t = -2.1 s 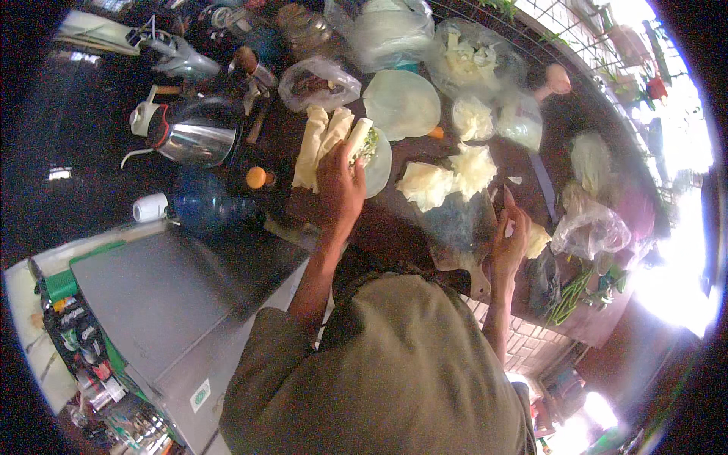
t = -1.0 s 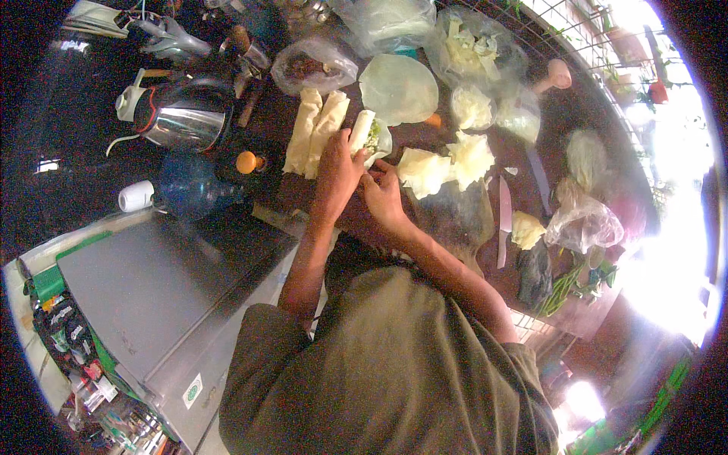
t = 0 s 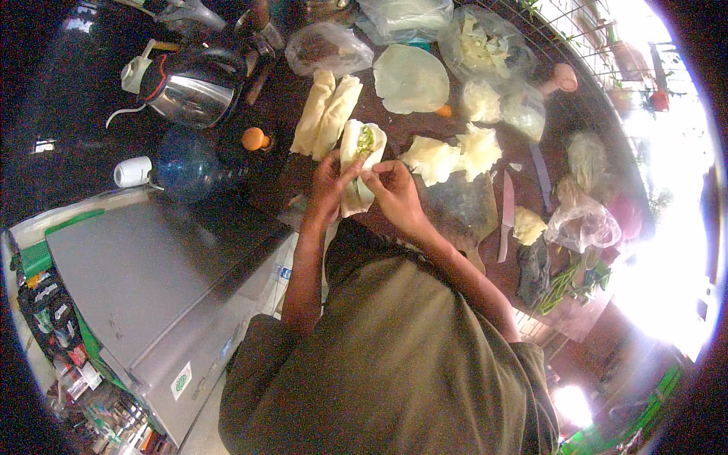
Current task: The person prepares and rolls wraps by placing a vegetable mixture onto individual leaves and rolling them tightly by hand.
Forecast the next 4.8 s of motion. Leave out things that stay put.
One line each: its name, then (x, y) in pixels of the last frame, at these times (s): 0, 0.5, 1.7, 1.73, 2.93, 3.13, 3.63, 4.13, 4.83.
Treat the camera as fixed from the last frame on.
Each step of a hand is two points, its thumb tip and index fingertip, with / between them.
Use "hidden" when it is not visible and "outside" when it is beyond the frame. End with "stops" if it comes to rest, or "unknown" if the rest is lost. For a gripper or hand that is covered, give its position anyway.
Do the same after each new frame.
round pale green wrapper: (362, 165) (447, 199) (460, 221) (460, 221) (453, 216) (453, 216) (453, 216) (451, 213) (458, 214)
pale wrapper with ragged edges: (349, 148) (436, 178) (452, 201) (453, 201) (445, 198) (452, 195) (437, 201) (429, 192) (389, 180)
portion of chopped vegetable filling: (364, 144) (465, 180) (465, 222) (466, 222) (466, 224) (466, 224) (466, 224) (461, 219) (461, 219)
left hand: (360, 161)/(353, 150) (440, 203)/(438, 180) (448, 219)/(448, 194) (449, 220)/(450, 195) (443, 190)/(438, 177) (446, 197)/(446, 182) (422, 215)/(416, 204) (425, 211)/(410, 201) (366, 171)/(358, 158)
right hand: (364, 174)/(375, 171) (442, 222)/(446, 220) (470, 235)/(473, 241) (470, 238)/(473, 242) (443, 231)/(464, 198) (436, 238)/(458, 198) (464, 219)/(476, 198) (482, 227)/(489, 226) (485, 225)/(488, 226)

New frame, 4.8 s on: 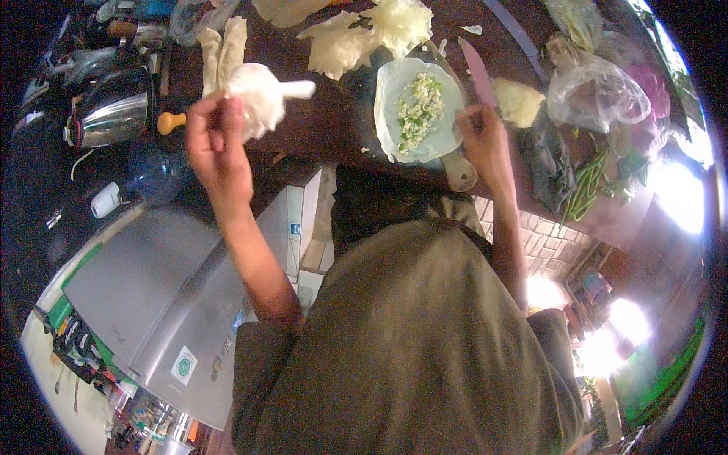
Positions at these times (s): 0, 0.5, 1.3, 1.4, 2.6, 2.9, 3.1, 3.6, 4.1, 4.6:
pale wrapper with ragged edges: (259, 99) (267, 76) (267, 76) (267, 76) (261, 102) (288, 109) (288, 105) (284, 49) (329, 124) (337, 127)
left hand: (230, 103)/(226, 94) (350, 147)/(339, 131) (423, 126)/(425, 102) (439, 131)/(444, 102) (223, 121)/(228, 103) (240, 143)/(260, 115) (271, 118)/(270, 91) (249, 64)/(251, 39) (281, 129)/(280, 104) (284, 106)/(288, 98)
right hand: (460, 115)/(468, 116) (464, 112)/(471, 113) (473, 61)/(479, 54) (466, 40)/(472, 30) (333, 135)/(336, 116) (306, 99)/(291, 86) (295, 93)/(299, 79) (321, 45)/(337, 37) (367, 164)/(343, 132) (370, 161)/(358, 123)

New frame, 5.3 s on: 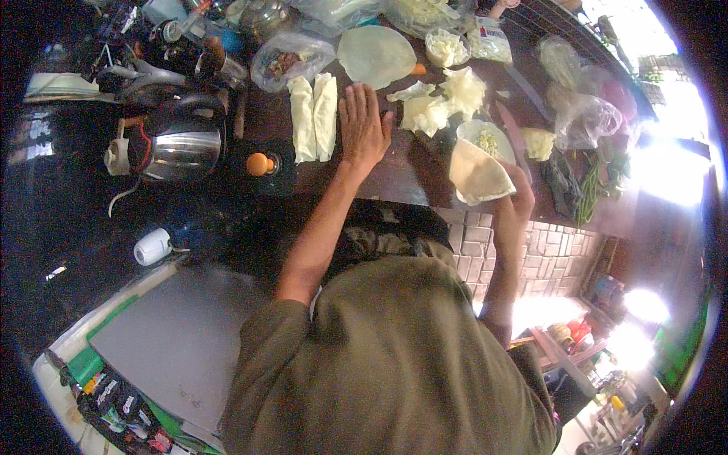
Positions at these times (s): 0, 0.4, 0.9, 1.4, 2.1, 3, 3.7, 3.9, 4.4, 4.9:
pale wrapper with ragged edges: (479, 175) (512, 198) (517, 196) (523, 212) (532, 228) (526, 217) (527, 227) (527, 227) (529, 225) (540, 230)
left hand: (391, 113)/(369, 87) (395, 138)/(394, 122) (414, 176)/(409, 158) (455, 257)/(460, 228) (430, 209)/(431, 188) (420, 222)/(423, 204) (449, 167)/(449, 140) (453, 159)/(457, 135) (450, 154)/(449, 148) (440, 168)/(444, 159)
right hand: (494, 177)/(492, 164) (526, 203)/(526, 191) (534, 206)/(534, 195) (539, 223)/(540, 212) (548, 242)/(550, 230) (541, 231)/(544, 219) (541, 235)/(546, 226) (541, 240)/(546, 232) (541, 236)/(544, 228) (552, 237)/(555, 228)

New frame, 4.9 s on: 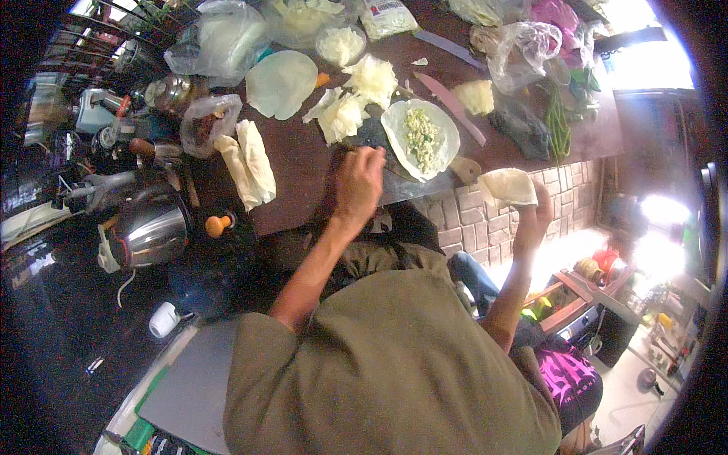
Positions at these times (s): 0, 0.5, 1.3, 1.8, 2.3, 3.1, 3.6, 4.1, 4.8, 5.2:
pale wrapper with ragged edges: (507, 188) (496, 183) (351, 157) (333, 190) (321, 181) (331, 182) stops
portion of chopped vegetable filling: (421, 142) (421, 142) (421, 142) (421, 142) (421, 142) (421, 142) (421, 142) (417, 135) (355, 168) (321, 187)
left hand: (381, 164)/(381, 153) (372, 141)/(370, 141) (322, 151)/(330, 148) (311, 192)/(308, 182) (306, 202)/(278, 185) (307, 173)/(297, 166) (299, 167)/(285, 150) (293, 189)/(281, 176) (297, 204)/(287, 194) (317, 205)/(310, 193)
right hand: (523, 190)/(525, 179) (514, 187)/(515, 176) (397, 182)/(370, 153) (355, 198)/(332, 171) (359, 211)/(333, 192) (352, 218)/(344, 196) (414, 146)/(414, 120) (420, 148)/(410, 134) (353, 163)/(352, 159) (325, 181)/(317, 169)

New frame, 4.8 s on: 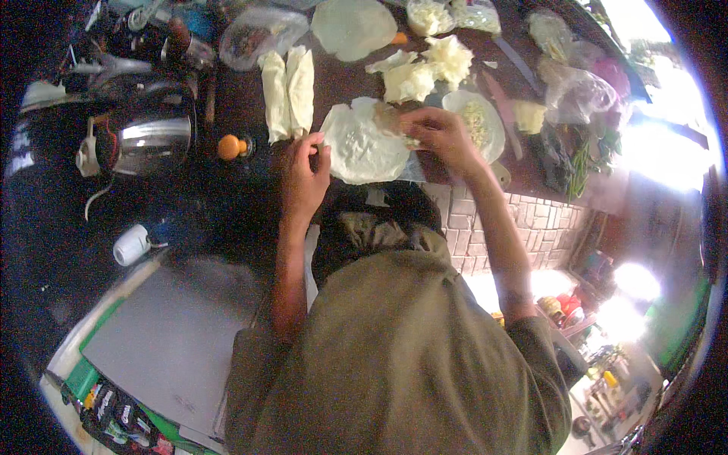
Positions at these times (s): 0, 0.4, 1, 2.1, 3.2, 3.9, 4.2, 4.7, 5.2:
portion of chopped vegetable filling: (407, 134) (361, 141) hidden (372, 143) (372, 143) (365, 136) (363, 141) stops
left hand: (328, 150)/(321, 137) (351, 158)/(347, 143) (374, 155)/(380, 141) (366, 155)/(363, 131) (367, 154)/(379, 138) (358, 157)/(366, 143) (342, 160)/(352, 145) (337, 147)/(345, 129) (338, 126)/(341, 106)
right hand: (407, 129)/(404, 125) (369, 136)/(363, 122) (473, 153)/(477, 133) (401, 158)/(401, 146) (468, 157)/(466, 131) (381, 156)/(368, 138) (390, 160)/(376, 140) (384, 142)/(382, 127) (371, 120)/(369, 104)

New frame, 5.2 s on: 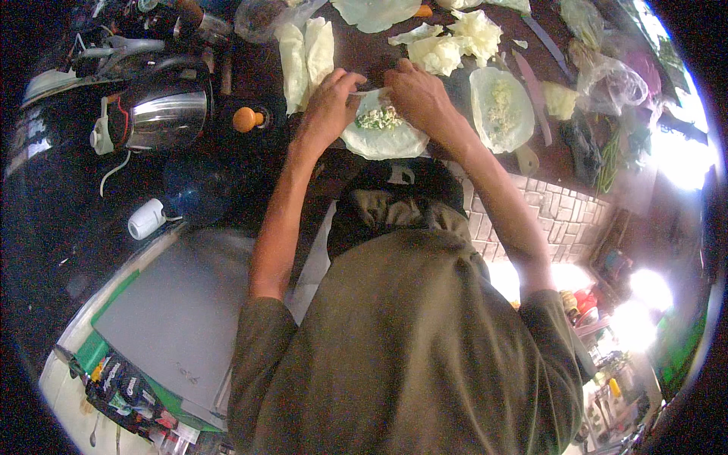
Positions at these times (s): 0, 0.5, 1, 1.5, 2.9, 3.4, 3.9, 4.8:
left hand: (359, 101)/(362, 79) (349, 107)/(349, 94) (349, 118)/(352, 108) (362, 137)/(359, 130) (379, 124)/(380, 102) (365, 126)/(378, 113) (371, 119)/(373, 100) (358, 93)/(357, 83)
right hand: (394, 95)/(392, 79) (396, 97)/(394, 82) (398, 115)/(393, 102) (394, 139)/(388, 126) (402, 122)/(392, 103) (416, 128)/(398, 112) (394, 116)/(392, 100) (404, 104)/(398, 88)

